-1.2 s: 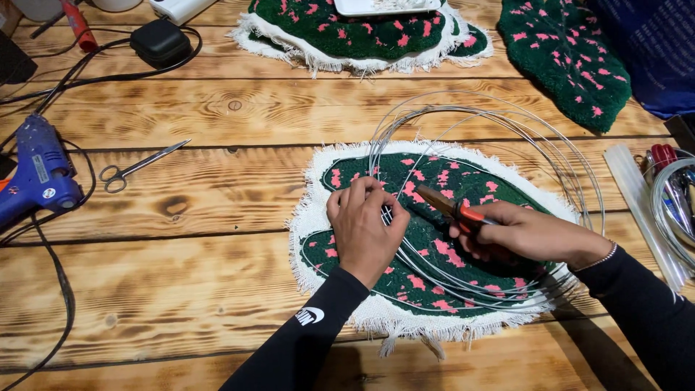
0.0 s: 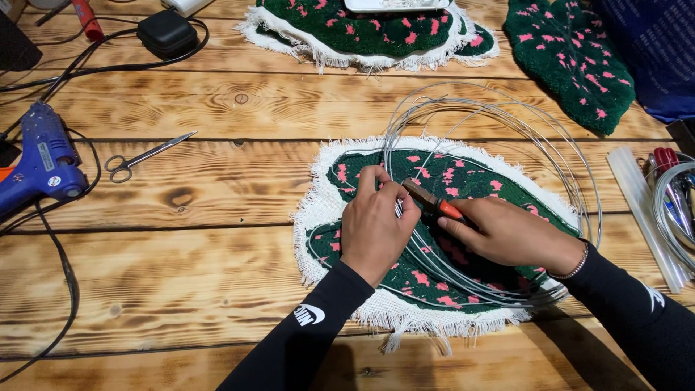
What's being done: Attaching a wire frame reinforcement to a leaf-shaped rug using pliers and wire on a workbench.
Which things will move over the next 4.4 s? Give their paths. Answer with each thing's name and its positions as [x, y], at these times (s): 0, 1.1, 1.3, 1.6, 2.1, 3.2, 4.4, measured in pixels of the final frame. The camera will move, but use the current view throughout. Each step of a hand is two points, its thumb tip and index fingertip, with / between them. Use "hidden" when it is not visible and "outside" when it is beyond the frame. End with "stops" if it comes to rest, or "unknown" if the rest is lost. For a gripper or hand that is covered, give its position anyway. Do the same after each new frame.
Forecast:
red-handled pliers: [439, 204] [443, 202] [444, 202] [443, 205] [440, 204] [448, 192] [440, 195]
left hand: [408, 199]/[400, 202] [415, 204]/[406, 201] [416, 203]/[404, 201] [414, 204]/[403, 205] [411, 205]/[403, 207] [394, 201]/[392, 199] [385, 207]/[386, 207]
right hand: [437, 225]/[448, 226] [433, 228]/[451, 228] [434, 230]/[453, 229] [435, 228]/[450, 226] [445, 225]/[453, 221] [432, 219]/[463, 232] [440, 216]/[446, 210]

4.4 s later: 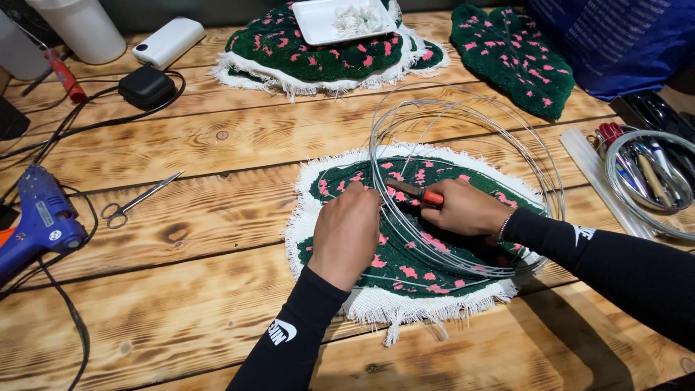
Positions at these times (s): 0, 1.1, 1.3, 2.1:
red-handled pliers: [422, 194] [428, 187] [429, 186] [436, 184]
right hand: [425, 213]/[431, 208] [428, 205]/[435, 205] [430, 204]/[439, 208] [431, 201]/[448, 207]

